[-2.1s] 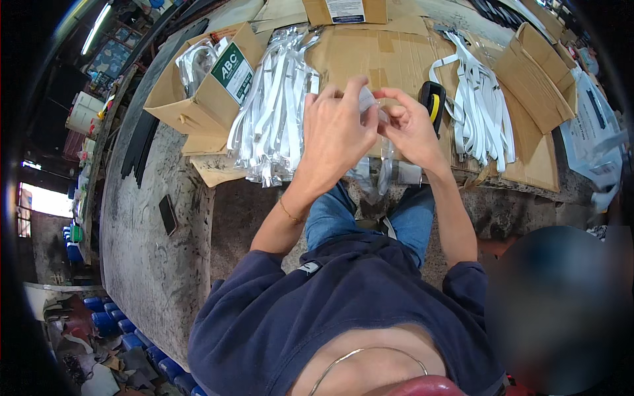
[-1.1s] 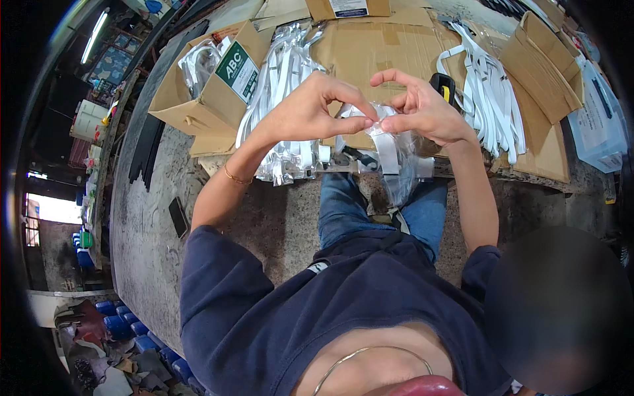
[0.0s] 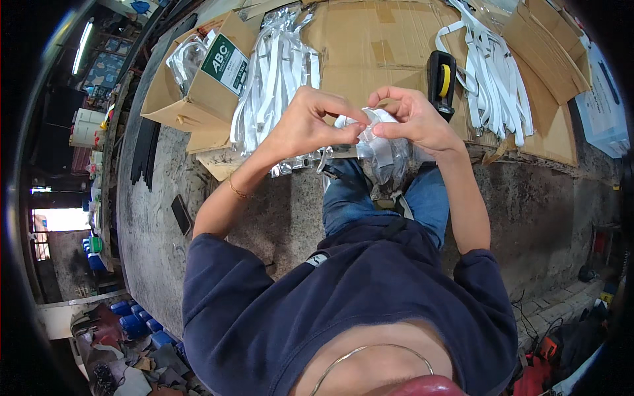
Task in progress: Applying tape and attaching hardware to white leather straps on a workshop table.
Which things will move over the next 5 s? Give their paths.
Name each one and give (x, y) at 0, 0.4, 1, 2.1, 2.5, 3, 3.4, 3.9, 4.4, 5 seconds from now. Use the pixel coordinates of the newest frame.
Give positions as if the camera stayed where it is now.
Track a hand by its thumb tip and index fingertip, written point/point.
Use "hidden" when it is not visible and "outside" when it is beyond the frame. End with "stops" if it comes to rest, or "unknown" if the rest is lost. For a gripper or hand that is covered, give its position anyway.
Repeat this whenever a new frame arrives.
white suspender strap in clear plastic sleeves: (380, 147) (367, 141) (368, 169) (360, 171) (358, 158) (356, 161) (353, 160) (355, 160) (357, 166) (363, 162)
left hand: (357, 129)/(362, 125) (345, 135)/(350, 131) (354, 172)/(358, 168) (349, 174)/(351, 169) (349, 164)/(352, 158) (352, 164)/(354, 159) (351, 166)/(352, 160) (355, 167)/(355, 161) (357, 173)/(356, 167) (359, 164)/(361, 161)
right hand: (376, 130)/(367, 107) (435, 101)/(437, 88) (449, 105)/(447, 105) (446, 137)/(449, 117) (371, 161)/(375, 155) (363, 160)/(363, 154) (360, 161)/(360, 154) (362, 160)/(364, 155) (366, 164)/(359, 160) (371, 157)/(359, 128)

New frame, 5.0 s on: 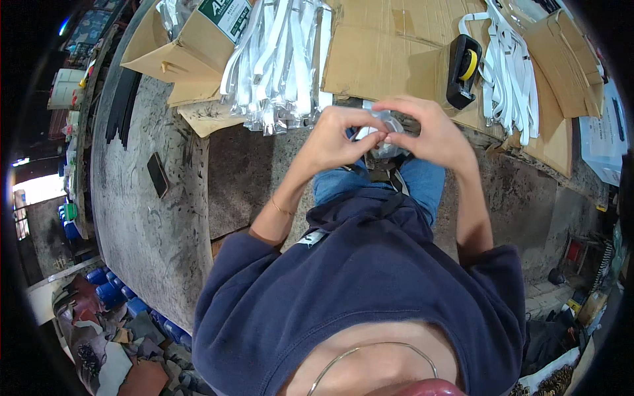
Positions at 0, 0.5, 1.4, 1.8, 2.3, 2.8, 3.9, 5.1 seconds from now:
white suspender strap in clear plastic sleeves: (381, 132) (421, 90) (501, 94) (473, 109) (439, 128) (417, 131) (364, 88) (387, 88)
left hand: (376, 133)/(378, 130) (410, 97)/(401, 93) (480, 127)/(473, 96) (471, 125)/(468, 118) (432, 124)/(435, 114) (417, 112)/(419, 104) (383, 98)/(376, 90) (399, 98)/(389, 89)
right hand: (392, 128)/(385, 94) (423, 92)/(420, 69) (529, 137)/(507, 107) (483, 74)/(466, 58) (470, 132)/(479, 124) (440, 114)/(431, 108) (391, 84)/(385, 78) (396, 80)/(390, 63)

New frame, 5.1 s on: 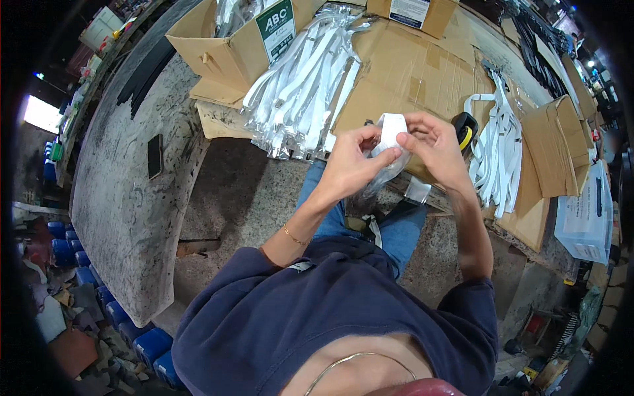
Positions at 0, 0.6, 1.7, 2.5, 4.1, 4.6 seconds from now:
white suspender strap in clear plastic sleeves: (390, 144) (401, 139) (412, 154) (415, 156) (404, 138) (399, 139)
left hand: (398, 154)/(392, 145) (391, 137)/(384, 137) (412, 143)/(408, 147) (421, 153)/(421, 148) (408, 123)/(402, 131) (403, 117)/(399, 120)
right hand: (400, 138)/(398, 123) (404, 137)/(411, 128) (422, 150)/(426, 142) (428, 129)/(431, 100) (421, 136)/(424, 128) (410, 134)/(422, 109)

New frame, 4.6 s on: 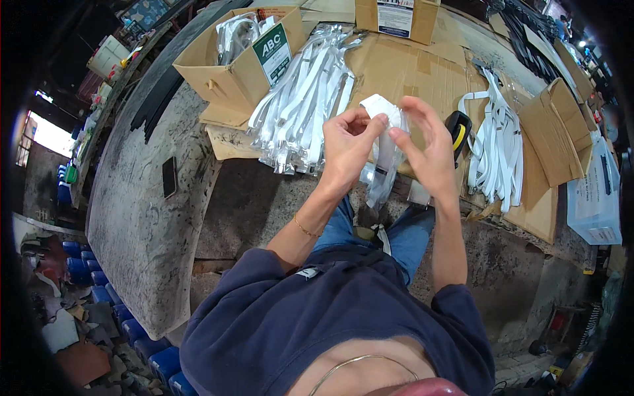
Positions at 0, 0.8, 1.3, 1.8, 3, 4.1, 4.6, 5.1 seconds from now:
white suspender strap in clear plastic sleeves: (384, 139) (355, 152) (338, 161) (334, 168) (342, 223) (350, 216) (361, 208) (357, 209)
left hand: (385, 118)/(383, 122) (338, 138)/(343, 129) (322, 147)/(328, 142) (316, 162)/(320, 146) (337, 232)/(338, 236) (349, 223)/(349, 227) (362, 217)/(364, 220) (361, 215)/(362, 220)
right hand: (394, 133)/(401, 108) (353, 143)/(353, 114) (336, 147)/(341, 121) (325, 169)/(329, 135) (456, 158)/(454, 164) (441, 184)/(447, 168) (371, 213)/(372, 212) (369, 212)/(365, 207)

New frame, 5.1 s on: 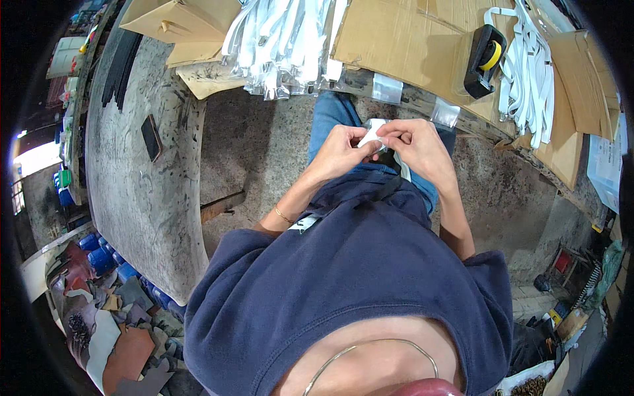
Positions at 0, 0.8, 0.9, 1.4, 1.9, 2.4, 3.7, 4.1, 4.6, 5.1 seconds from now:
white suspender strap in clear plastic sleeves: (373, 137) (386, 127) (385, 126) (421, 86) (455, 101) (476, 99) (477, 78) (453, 35) (492, 31) outside
left hand: (379, 144)/(380, 149) (391, 136)/(382, 141) (397, 137)/(385, 137) (410, 95)/(399, 82) (445, 96)/(445, 96) (454, 98)/(457, 81) (467, 83)/(464, 66) (437, 60)/(429, 50) (457, 64)/(449, 25) (416, 64)/(418, 51)
right hand: (389, 141)/(384, 134) (399, 134)/(389, 104) (401, 127)/(389, 103) (435, 83)/(434, 76) (462, 100)/(458, 92) (480, 97)/(475, 89) unknown

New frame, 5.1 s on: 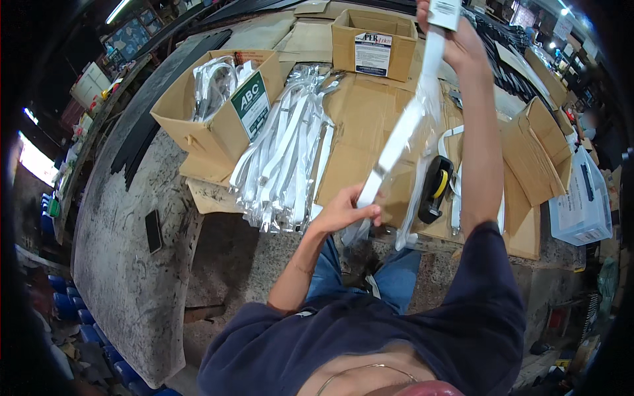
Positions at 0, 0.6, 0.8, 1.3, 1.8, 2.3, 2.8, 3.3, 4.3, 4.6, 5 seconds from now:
white suspender strap in clear plastic sleeves: (408, 127) (388, 154) (392, 157) (392, 160) (375, 156) (388, 164) (392, 176) stops
left hand: (379, 210)/(382, 198) (360, 201)/(358, 182) (383, 153)/(379, 148) (411, 121)/(405, 120) (394, 140)/(394, 120) (401, 212)/(412, 193) (398, 232)/(411, 214) (393, 245)/(400, 238) (379, 246)/(385, 241) (374, 244)/(385, 236) (378, 244)/(384, 232)
right hand: (437, 2)/outside (388, 198)/(397, 185) (389, 206)/(396, 191) (394, 209)/(412, 195) (387, 230)/(402, 216) (391, 266)/(395, 255) (408, 275)/(416, 256) (420, 258)/(423, 242) (398, 248)/(395, 239) (399, 242)/(396, 235) (406, 242)/(403, 238)

